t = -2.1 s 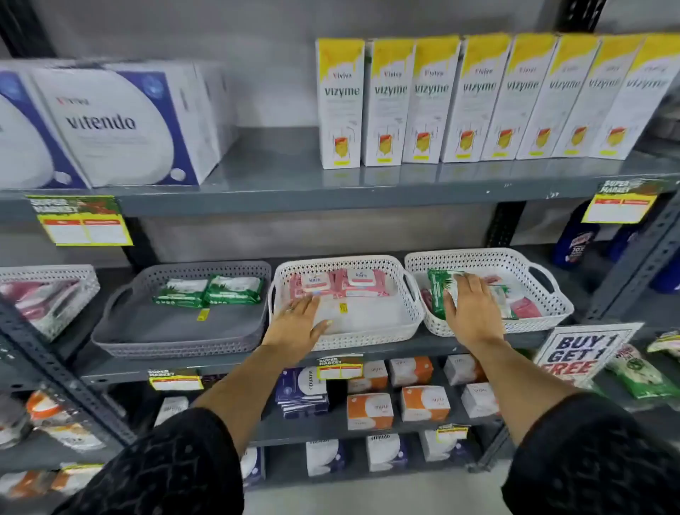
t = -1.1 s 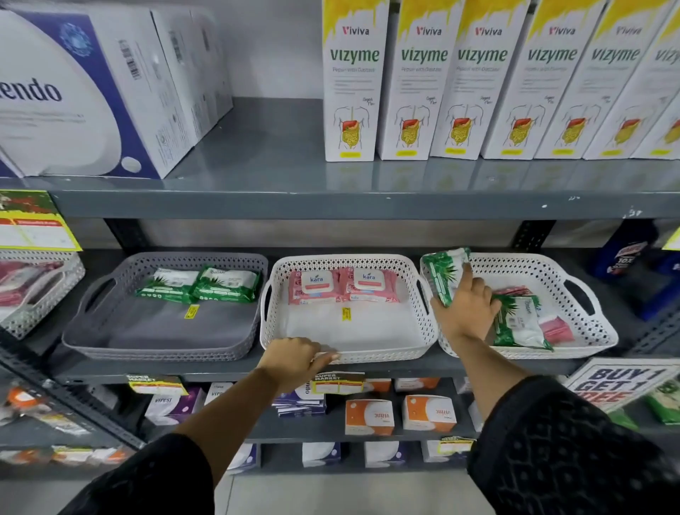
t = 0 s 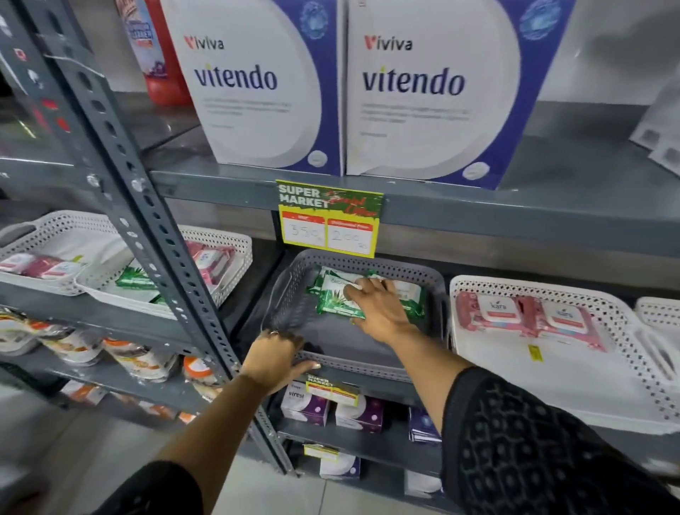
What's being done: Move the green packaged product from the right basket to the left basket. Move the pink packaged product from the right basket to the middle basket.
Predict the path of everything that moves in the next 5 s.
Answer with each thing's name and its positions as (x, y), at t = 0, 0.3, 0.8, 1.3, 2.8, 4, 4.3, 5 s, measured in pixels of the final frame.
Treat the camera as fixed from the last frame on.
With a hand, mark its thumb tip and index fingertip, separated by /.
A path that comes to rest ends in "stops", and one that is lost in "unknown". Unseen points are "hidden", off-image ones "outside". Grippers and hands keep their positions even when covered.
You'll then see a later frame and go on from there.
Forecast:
green wipes pack: (345, 297) (324, 301) stops
green wipes pack: outside outside outside outside (407, 287) (397, 312) stops
left hand: (316, 361)/(297, 350) (315, 360)/(304, 349) (430, 376)/(409, 344) (628, 437)/(593, 407) (362, 371)/(344, 356) (463, 382)/(446, 358) (594, 437)/(582, 406) (647, 434)/(627, 410)
right hand: (355, 322)/(349, 295) (328, 323)/(328, 306) (460, 309)/(444, 296) outside (418, 314)/(414, 265) (491, 297)/(486, 281) outside outside

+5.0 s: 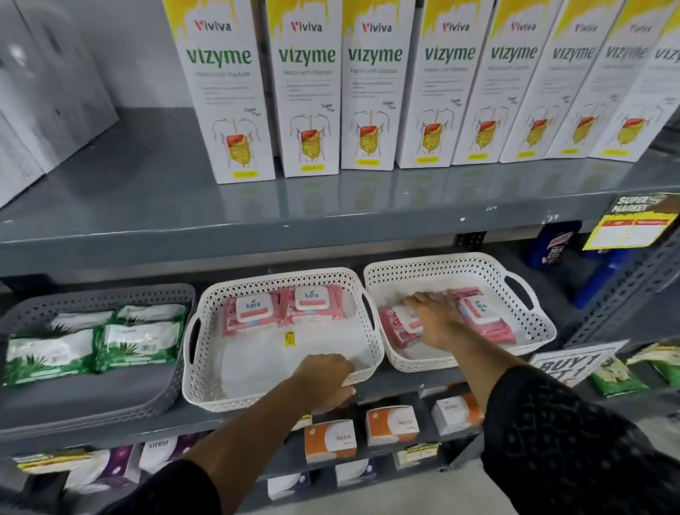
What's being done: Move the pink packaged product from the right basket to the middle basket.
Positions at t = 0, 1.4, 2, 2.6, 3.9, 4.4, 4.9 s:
pink Kara wipes pack: (407, 321) (241, 334) stops
pink Kara wipes pack: (480, 314) (480, 314) (480, 314) (468, 313) (320, 321) (320, 322) (322, 334)
left hand: (353, 386)/(347, 368) (215, 413)/(228, 384) (279, 404)/(283, 370) (408, 370)/(403, 352) (242, 399)/(238, 392) stops
right hand: (419, 338)/(404, 296) (248, 363)/(246, 307) (293, 319)/(303, 290) (453, 330)/(490, 303) (314, 357)/(309, 295) (303, 300)/(306, 286) (302, 322)/(302, 299)

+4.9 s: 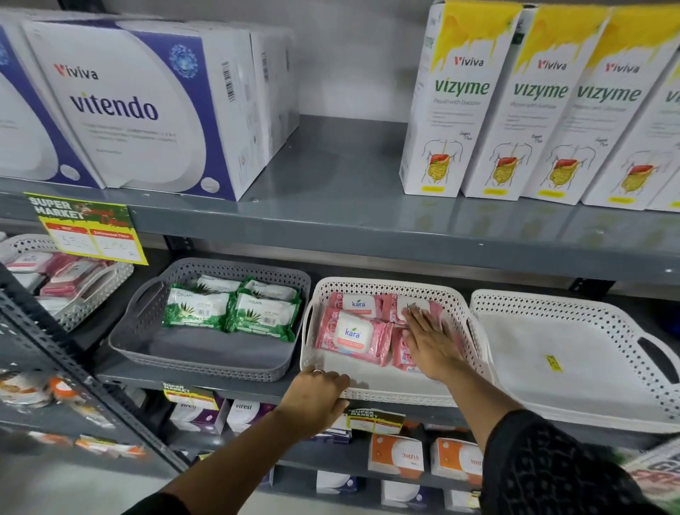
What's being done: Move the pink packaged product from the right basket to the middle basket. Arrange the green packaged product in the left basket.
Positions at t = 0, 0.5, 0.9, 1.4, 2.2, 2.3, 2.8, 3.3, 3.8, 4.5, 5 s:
green wipes pack: (197, 308) (197, 308) (197, 308) (197, 308) (197, 308) (197, 308) (183, 316) (169, 318) (169, 318) (198, 326) (193, 332)
green wipes pack: (263, 315) (263, 315) (263, 315) (263, 315) (252, 324) (252, 325) (258, 329) (255, 327) (254, 328) (255, 334) (249, 340)
pink Kara wipes pack: (354, 334) (350, 332) (346, 341) (344, 344) (334, 342) stops
left hand: (347, 393)/(344, 379) (341, 394)/(335, 378) (340, 395)/(333, 377) (282, 382)/(276, 340) (174, 369)/(172, 360) (173, 371)/(171, 362) (163, 371)/(162, 357) (160, 361)/(162, 361) (160, 338)/(160, 350) (199, 305)/(206, 293) (198, 311)/(212, 293)
right hand: (406, 331)/(407, 309) (349, 341)/(354, 306) (350, 344)/(346, 316) (334, 304)/(330, 291) (239, 330)/(252, 306) (238, 328)/(252, 306) (191, 321)/(198, 296) (208, 308)/(226, 286) (233, 312)/(258, 295) (243, 320)/(257, 298) (238, 322)/(247, 297)

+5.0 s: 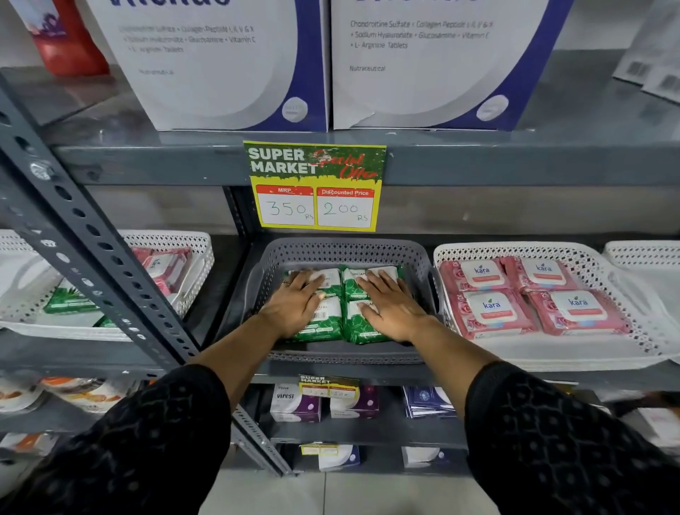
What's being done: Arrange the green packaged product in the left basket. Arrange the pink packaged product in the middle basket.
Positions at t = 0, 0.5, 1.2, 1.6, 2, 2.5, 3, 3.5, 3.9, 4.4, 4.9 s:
pink Kara wipes pack: (577, 311) (577, 311) (577, 311) (564, 311) (560, 309) stops
left hand: (320, 294)/(319, 274) (321, 294)/(322, 274) (394, 263)/(385, 248) (497, 283)/(480, 259) (506, 287)/(491, 262) (508, 292)/(494, 266) (505, 287)/(488, 263) (494, 286)/(479, 260) (490, 286)/(480, 264) (495, 288)/(481, 264) (497, 289)/(484, 267)
right hand: (361, 302)/(360, 275) (359, 301)/(361, 274) (483, 266)/(473, 248) (563, 289)/(561, 263) (548, 287)/(543, 260) (549, 293)/(532, 270) (560, 281)/(548, 260) (554, 287)/(548, 261) (551, 284)/(542, 261) (547, 289)/(539, 262) (545, 290)/(535, 266)

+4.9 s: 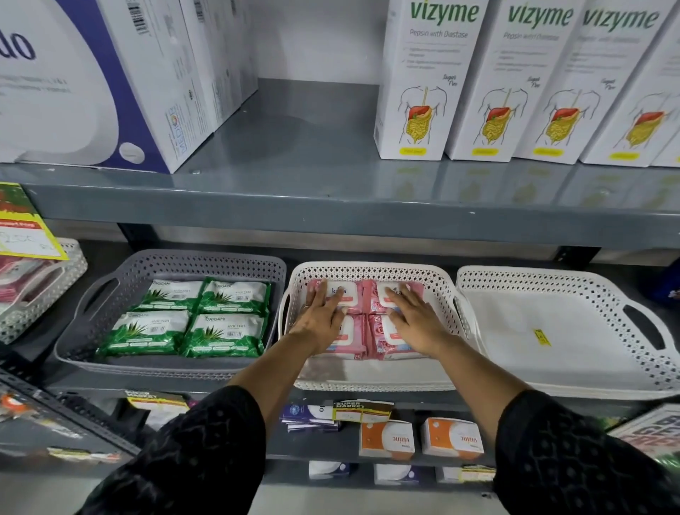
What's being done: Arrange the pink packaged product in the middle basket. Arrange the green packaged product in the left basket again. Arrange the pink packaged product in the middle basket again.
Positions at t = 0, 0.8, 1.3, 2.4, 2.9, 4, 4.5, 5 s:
green wipes pack: (146, 332) (146, 332) (149, 331) (160, 324) (161, 325) (153, 314) stops
green wipes pack: (224, 334) (224, 334) (224, 334) (217, 333) (217, 333) (227, 321) stops
left hand: (344, 309)/(340, 286) (337, 304)/(339, 283) (165, 316)/(165, 288) (171, 300)/(179, 281) (171, 300)/(176, 280) (184, 271)/(185, 257) (343, 309)/(342, 284) (353, 311)/(352, 287)
right hand: (389, 311)/(388, 287) (386, 308)/(384, 287) (279, 300)/(276, 271) (204, 318)/(221, 292) (205, 320)/(221, 293) (239, 281)/(251, 262) (389, 317)/(390, 295) (389, 311)/(388, 290)

